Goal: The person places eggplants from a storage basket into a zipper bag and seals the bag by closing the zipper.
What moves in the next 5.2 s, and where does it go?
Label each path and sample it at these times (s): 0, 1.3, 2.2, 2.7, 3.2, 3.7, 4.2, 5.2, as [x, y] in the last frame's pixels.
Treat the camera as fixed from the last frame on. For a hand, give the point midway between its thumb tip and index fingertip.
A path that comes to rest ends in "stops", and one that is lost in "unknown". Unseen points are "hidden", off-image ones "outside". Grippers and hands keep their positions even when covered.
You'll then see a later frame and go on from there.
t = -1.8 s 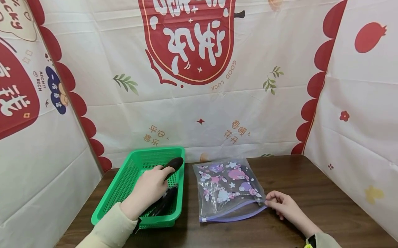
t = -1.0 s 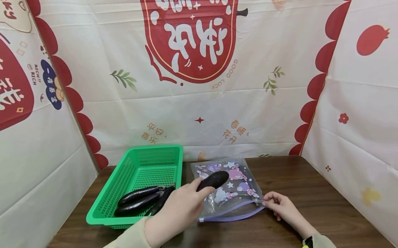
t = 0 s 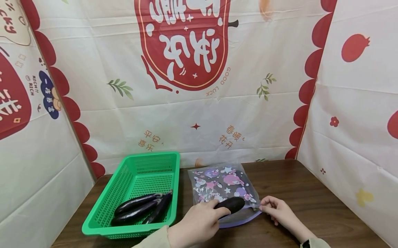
dark purple eggplant: [223, 208] [230, 220] [223, 212] [234, 219] [234, 216] stops
left hand: [231, 216] [236, 230] [228, 218] [241, 231] [241, 225] [240, 227] [241, 224] [244, 233]

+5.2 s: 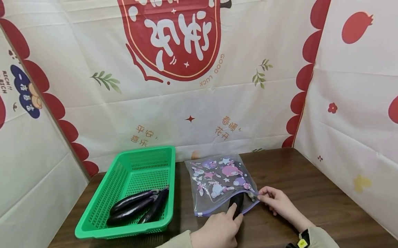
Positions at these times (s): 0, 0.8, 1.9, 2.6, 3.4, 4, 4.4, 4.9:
dark purple eggplant: [235, 206] [236, 204] [239, 202] [238, 201] [237, 198] stops
left hand: [244, 225] [245, 221] [249, 225] [245, 221] [245, 219] [247, 218] [244, 218] [244, 215]

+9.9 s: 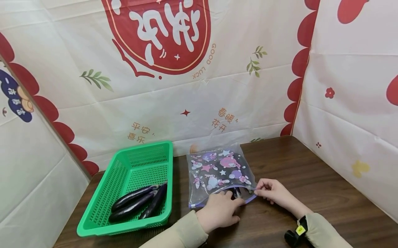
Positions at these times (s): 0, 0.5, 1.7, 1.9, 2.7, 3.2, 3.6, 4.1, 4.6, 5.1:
dark purple eggplant: [155, 202] [155, 202] [155, 202] [155, 202] [155, 202] [155, 202] [155, 202] [159, 202] [154, 199] [148, 193]
left hand: [248, 211] [243, 210] [232, 225] [223, 219] [173, 177] [163, 195] [160, 207] [159, 214] [158, 202] [150, 195]

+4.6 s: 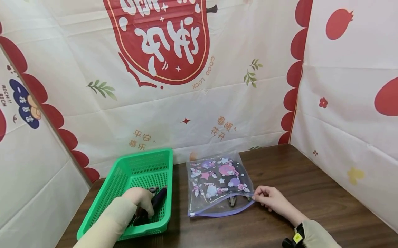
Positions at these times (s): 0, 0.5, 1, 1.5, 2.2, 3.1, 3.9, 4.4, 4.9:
dark purple eggplant: [154, 204] [148, 199] [146, 193] [143, 189] [155, 189] [186, 208] [188, 207] [206, 212] [208, 214]
left hand: [158, 208] [150, 201] [153, 192] [158, 184] [176, 189] [206, 211] [209, 210] [223, 222] [223, 224]

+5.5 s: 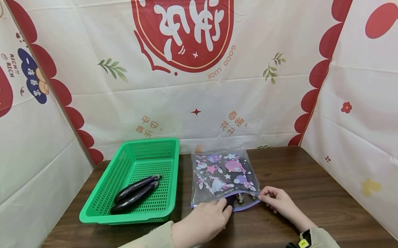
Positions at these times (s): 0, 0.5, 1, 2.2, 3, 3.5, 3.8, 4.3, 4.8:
dark purple eggplant: [224, 208] [229, 202] [230, 197] [229, 190] stops
left hand: [232, 214] [235, 216] [236, 214] [236, 209] [232, 204] [215, 218] [195, 198] [152, 192] [149, 197]

